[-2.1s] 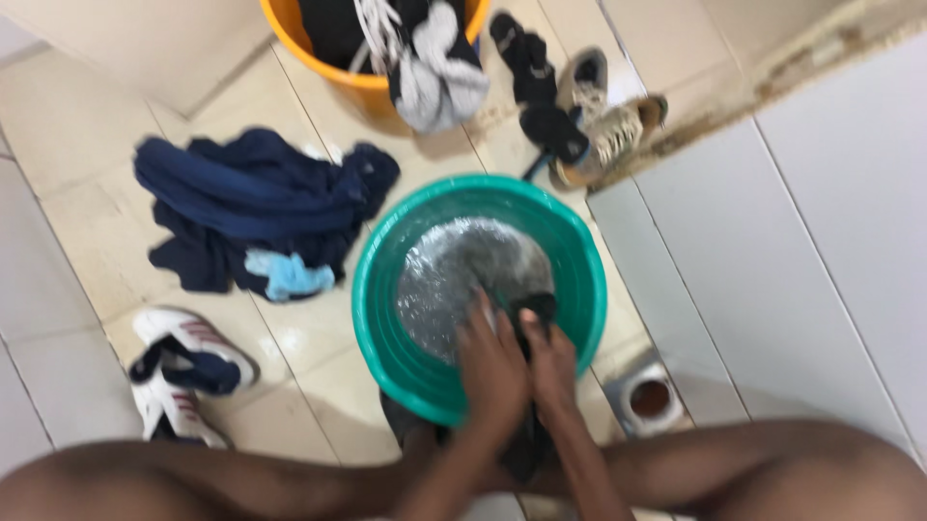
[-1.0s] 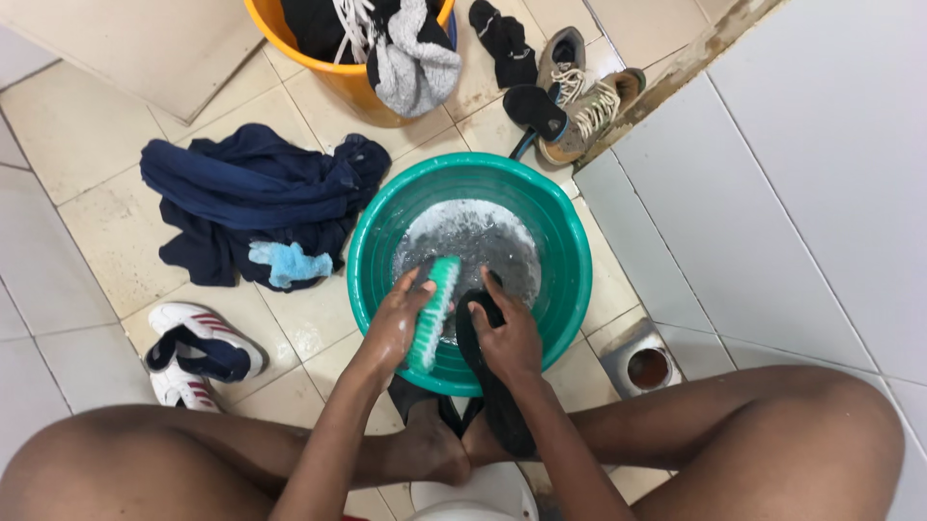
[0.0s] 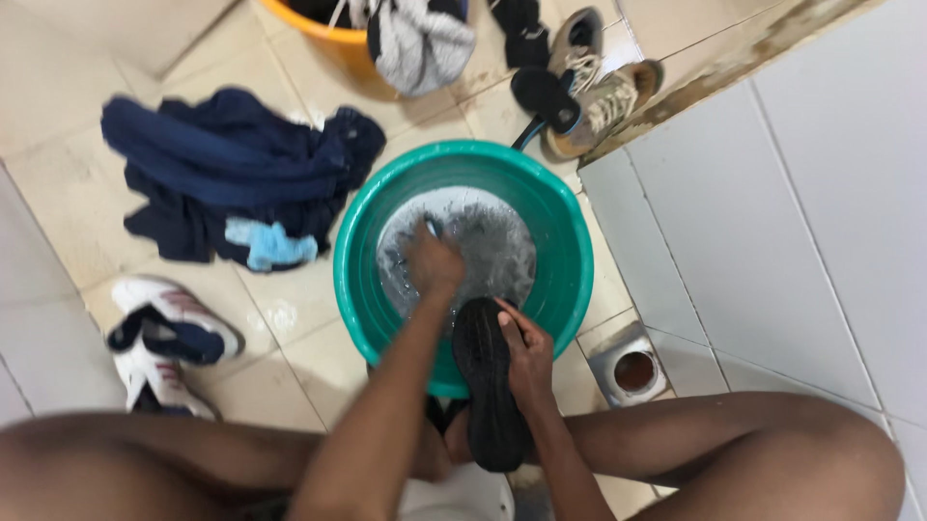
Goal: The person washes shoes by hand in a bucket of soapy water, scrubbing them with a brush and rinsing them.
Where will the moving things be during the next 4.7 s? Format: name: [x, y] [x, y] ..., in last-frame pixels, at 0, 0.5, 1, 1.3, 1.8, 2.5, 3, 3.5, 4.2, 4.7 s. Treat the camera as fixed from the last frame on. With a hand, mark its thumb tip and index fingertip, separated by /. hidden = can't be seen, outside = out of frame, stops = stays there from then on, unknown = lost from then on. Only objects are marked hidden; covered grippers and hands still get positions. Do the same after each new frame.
green-bristled scrub brush: [432, 234] [458, 233] [447, 340] [452, 271] [461, 318] [412, 261] [417, 240] [409, 264] [397, 366] [422, 374]
black shoe with red lining: [490, 384] [492, 381] [493, 377] [485, 395] [488, 401] [468, 394] [463, 394] [465, 388] [488, 394] [504, 396]
left hand: [452, 238]/[423, 218] [446, 245]/[448, 207] [482, 344]/[471, 295] [486, 283]/[459, 253] [480, 316]/[458, 274] [430, 254]/[400, 235] [439, 253]/[408, 232] [423, 248]/[400, 212] [410, 357]/[377, 299] [446, 379]/[401, 308]
right hand: [504, 316]/[498, 306] [499, 315]/[497, 310] [519, 300]/[502, 317] [512, 305]/[509, 342] [510, 314]/[489, 329] [497, 320]/[486, 334] [491, 324]/[474, 340] [496, 308]/[474, 309] [575, 314]/[512, 300] [616, 326]/[533, 301]

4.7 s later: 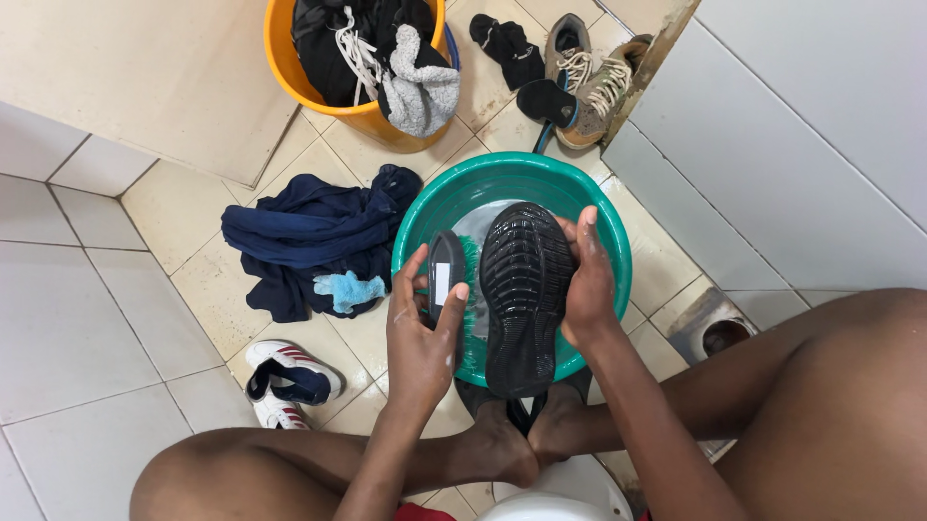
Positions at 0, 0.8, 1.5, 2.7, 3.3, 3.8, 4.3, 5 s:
green-bristled scrub brush: [449, 289] [497, 261] [553, 210] [389, 263] [437, 256] [444, 221] [416, 232] [357, 257]
black shoe with red lining: [523, 298] [532, 287] [542, 240] [594, 230] [567, 220] [599, 230] [584, 256] [539, 225]
left hand: [465, 286]/[424, 247] [510, 265]/[470, 216] [568, 249]/[537, 214] [424, 286]/[369, 230] [464, 242]/[428, 233] [453, 207]/[411, 207] [426, 217]/[384, 218] [347, 212]/[315, 202]
right hand: [594, 210]/[530, 219] [560, 206]/[532, 214] [570, 183]/[565, 201] [698, 168]/[655, 161] [518, 245]/[508, 229] [530, 246]/[530, 226] [526, 264]/[528, 233] [518, 226]/[505, 205]

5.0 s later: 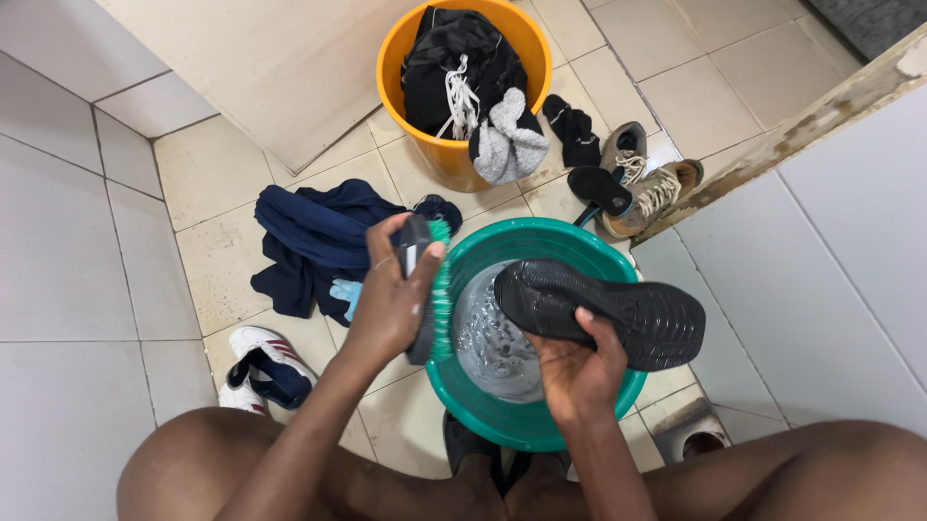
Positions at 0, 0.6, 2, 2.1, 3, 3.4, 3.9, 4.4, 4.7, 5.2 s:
green-bristled scrub brush: [426, 287] [458, 310] [433, 306] [439, 313] [451, 308] [473, 351] [552, 411] [577, 279] [589, 331] [542, 167]
black shoe with red lining: [601, 314] [599, 306] [531, 305] [548, 307] [572, 285] [573, 285] [615, 318] [575, 361] [592, 319] [553, 328]
left hand: [438, 245]/[401, 223] [503, 318]/[444, 239] [471, 296]/[444, 278] [475, 297]/[455, 284] [485, 289]/[458, 278] [509, 350]/[471, 323] [558, 416]/[548, 383] [597, 280]/[562, 223] [616, 301]/[571, 243] [566, 171]/[518, 125]
right hand: [585, 310]/[571, 284] [567, 301]/[552, 281] [524, 304]/[540, 299] [509, 317]/[514, 310] [638, 293]/[606, 325] [657, 283]/[623, 270] [666, 293]/[623, 274] [598, 294]/[566, 284] [645, 280]/[585, 272] [604, 285]/[548, 282]

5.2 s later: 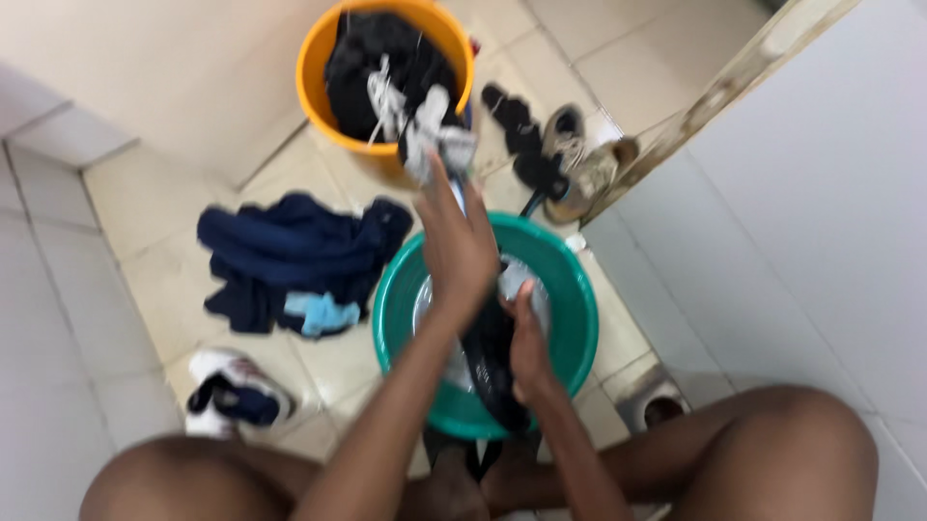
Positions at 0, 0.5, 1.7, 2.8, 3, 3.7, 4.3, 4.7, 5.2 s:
green-bristled scrub brush: [456, 200] [327, 304] [350, 273] [393, 369] [351, 324] [404, 363] [356, 282] [383, 309] [455, 338]
black shoe with red lining: [492, 347] [482, 342] [509, 363] [435, 390] [448, 398] [452, 356] [492, 349] [471, 332] [499, 360]
left hand: [477, 202]/[430, 163] [337, 260]/[336, 270] [345, 270]/[340, 253] [402, 352]/[367, 317] [378, 326]/[344, 302] [401, 355]/[382, 352] [378, 280]/[340, 275] [427, 339]/[390, 308] [469, 398]/[421, 332]
right hand: [533, 302]/[488, 303] [520, 298]/[461, 306] [431, 327]/[447, 311] [414, 357]/[394, 362] [407, 355]/[391, 363] [442, 355]/[448, 358] [513, 341]/[505, 346] [486, 358]/[469, 333] [527, 283]/[510, 272]

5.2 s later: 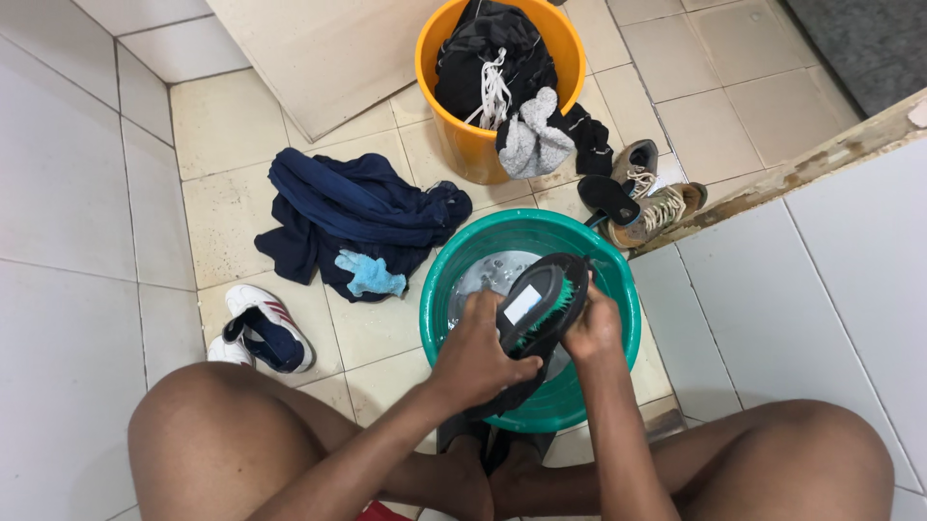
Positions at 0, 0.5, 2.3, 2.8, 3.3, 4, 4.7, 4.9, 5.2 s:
green-bristled scrub brush: [533, 307] [536, 310] hidden hidden hidden [434, 235] [555, 234] [552, 220] [549, 201]
black shoe with red lining: [529, 344] [524, 353] [318, 443] stops
white sneaker with red stripes: [269, 329] [269, 329] [269, 329] [269, 329] [303, 221] [527, 197] [624, 230] [617, 235] [608, 244]
right hand: [586, 276]/[572, 262] [610, 292]/[598, 306] [327, 416]/[326, 419] [290, 384]/[267, 362] [336, 309]/[343, 294] [533, 346]/[547, 330] [575, 314]/[563, 282] [557, 277]/[550, 253] unknown

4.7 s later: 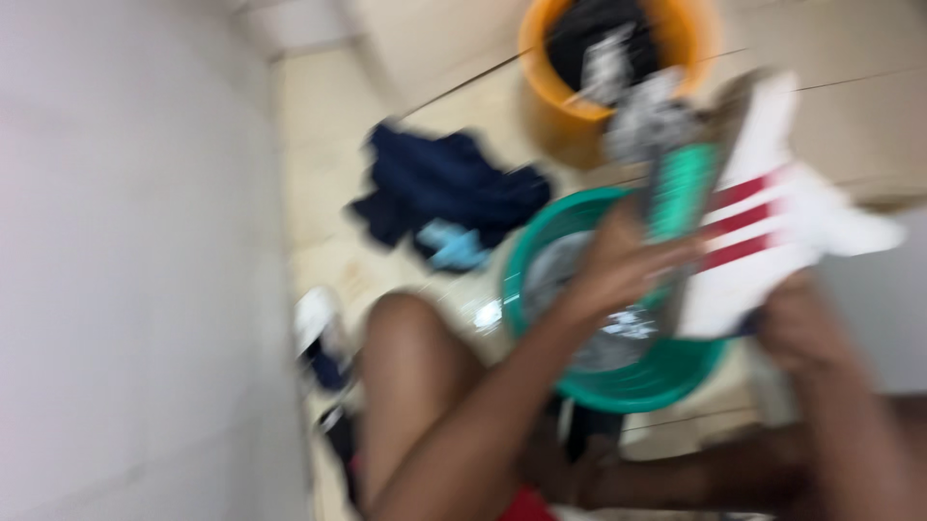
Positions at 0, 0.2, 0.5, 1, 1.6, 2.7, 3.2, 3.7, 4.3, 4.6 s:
green-bristled scrub brush: [675, 210] [673, 196] [670, 177] [666, 146] [554, 174] [586, 173] [587, 200] [573, 177] [570, 199] [529, 284]
white sneaker with red stripes: [742, 214] [732, 219] [718, 227] [696, 239] [612, 151] [639, 181] [642, 184] [599, 300] [590, 312] [575, 304]
blue insole: hidden hidden hidden hidden [727, 186] [743, 235] stops
left hand: [701, 248]/[678, 236] [717, 194]/[684, 217] unknown
right hand: [674, 293]/[662, 262] [653, 257]/[645, 233] unknown

